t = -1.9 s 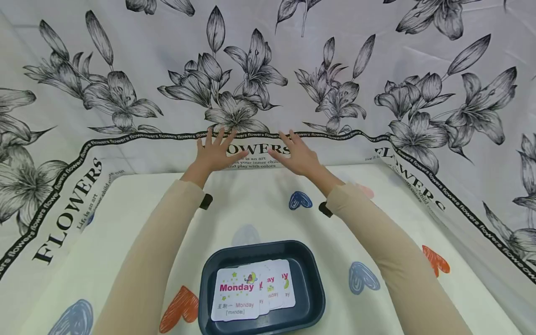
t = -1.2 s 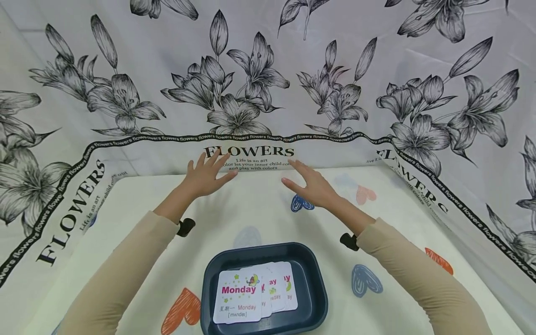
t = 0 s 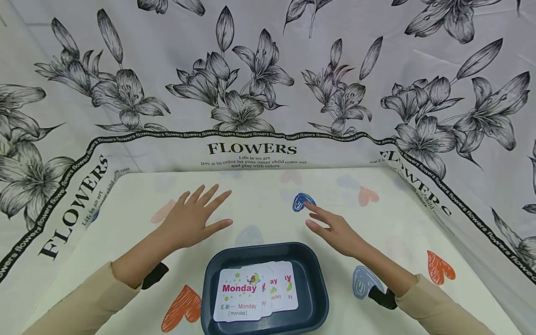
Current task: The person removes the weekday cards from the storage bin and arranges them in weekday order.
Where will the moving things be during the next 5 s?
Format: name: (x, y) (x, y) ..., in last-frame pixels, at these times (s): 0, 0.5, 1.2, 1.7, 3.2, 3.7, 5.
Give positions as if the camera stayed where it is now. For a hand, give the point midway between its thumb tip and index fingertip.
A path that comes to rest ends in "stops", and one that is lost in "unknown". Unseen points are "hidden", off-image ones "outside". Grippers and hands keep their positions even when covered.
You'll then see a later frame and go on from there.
left hand: (223, 209) (227, 231) (232, 264) (238, 273) (241, 300) (242, 301) (239, 293)
right hand: (300, 215) (300, 235) (303, 251) (305, 256) (303, 260) (303, 261) unknown

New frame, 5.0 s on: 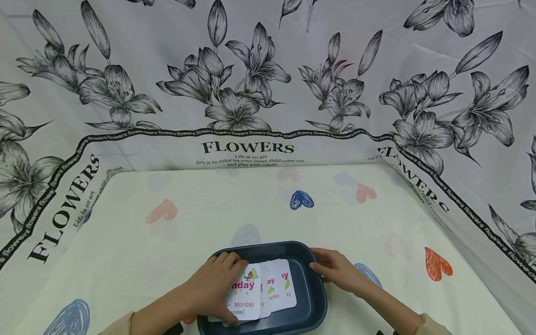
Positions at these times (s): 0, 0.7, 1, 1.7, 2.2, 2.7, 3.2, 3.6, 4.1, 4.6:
Monday flashcard: (240, 293) (241, 263) (247, 233) (263, 198) (281, 190) (287, 188) (287, 185) stops
left hand: (240, 295) (241, 265) (247, 235) (262, 199) (278, 189) (283, 187) stops

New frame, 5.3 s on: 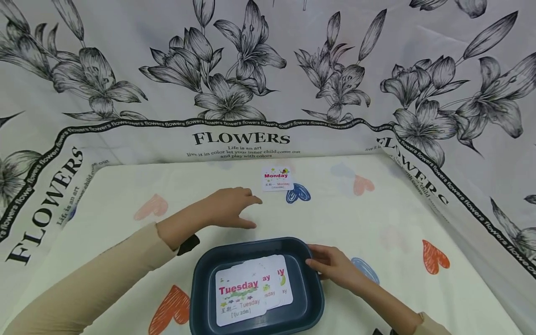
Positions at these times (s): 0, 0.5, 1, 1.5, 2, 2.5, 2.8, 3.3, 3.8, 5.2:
Tuesday flashcard: (240, 293) (240, 293) (240, 293) (240, 293) (242, 292) (242, 293) (242, 294) (239, 292) (231, 260) (233, 194)
left hand: (252, 216) (241, 258) (237, 276) (238, 287) (241, 295) (241, 298) (242, 300) (239, 298) (226, 266) (227, 197)

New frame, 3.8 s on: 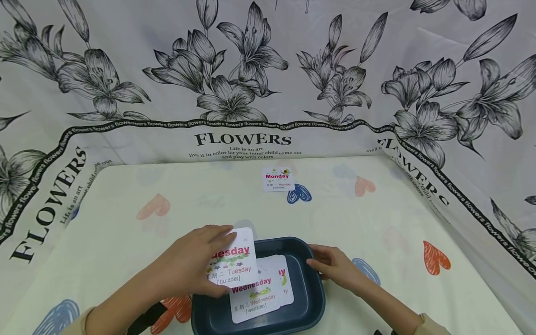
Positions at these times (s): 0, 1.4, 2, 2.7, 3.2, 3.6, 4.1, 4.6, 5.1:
Tuesday flashcard: (233, 259) (234, 194) (241, 182) (242, 181) (242, 181) stops
left hand: (228, 265) (228, 197) (237, 184) (236, 182) (236, 183) (236, 182) (238, 178) (237, 196) (232, 211)

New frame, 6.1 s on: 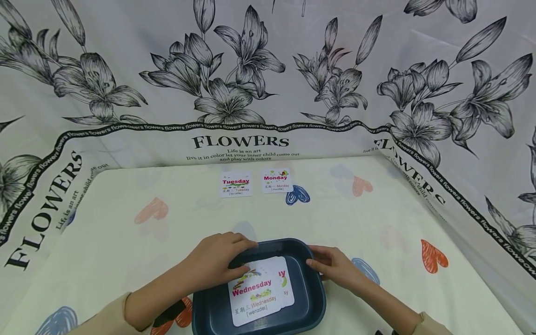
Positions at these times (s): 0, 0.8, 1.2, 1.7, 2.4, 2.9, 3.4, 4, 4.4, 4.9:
Wednesday flashcard: (254, 292) (254, 292) (256, 293) (257, 291) (258, 285) (255, 278) (246, 248) (229, 230) (206, 221) (195, 221)
left hand: (247, 261) (253, 284) (252, 296) (254, 297) (254, 290) (252, 284) (241, 254) (224, 235) (202, 227) (190, 225)

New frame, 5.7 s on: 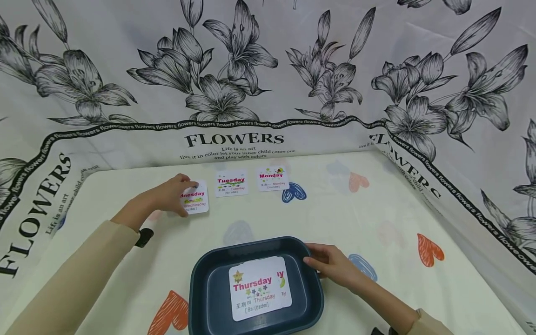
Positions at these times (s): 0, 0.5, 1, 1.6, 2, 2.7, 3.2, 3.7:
Wednesday flashcard: (193, 198) (192, 188) (194, 184) (196, 184) (196, 186) (192, 186) stops
left hand: (186, 201) (185, 190) (188, 184) (192, 188) (192, 188) (194, 180) (205, 204) (225, 235)

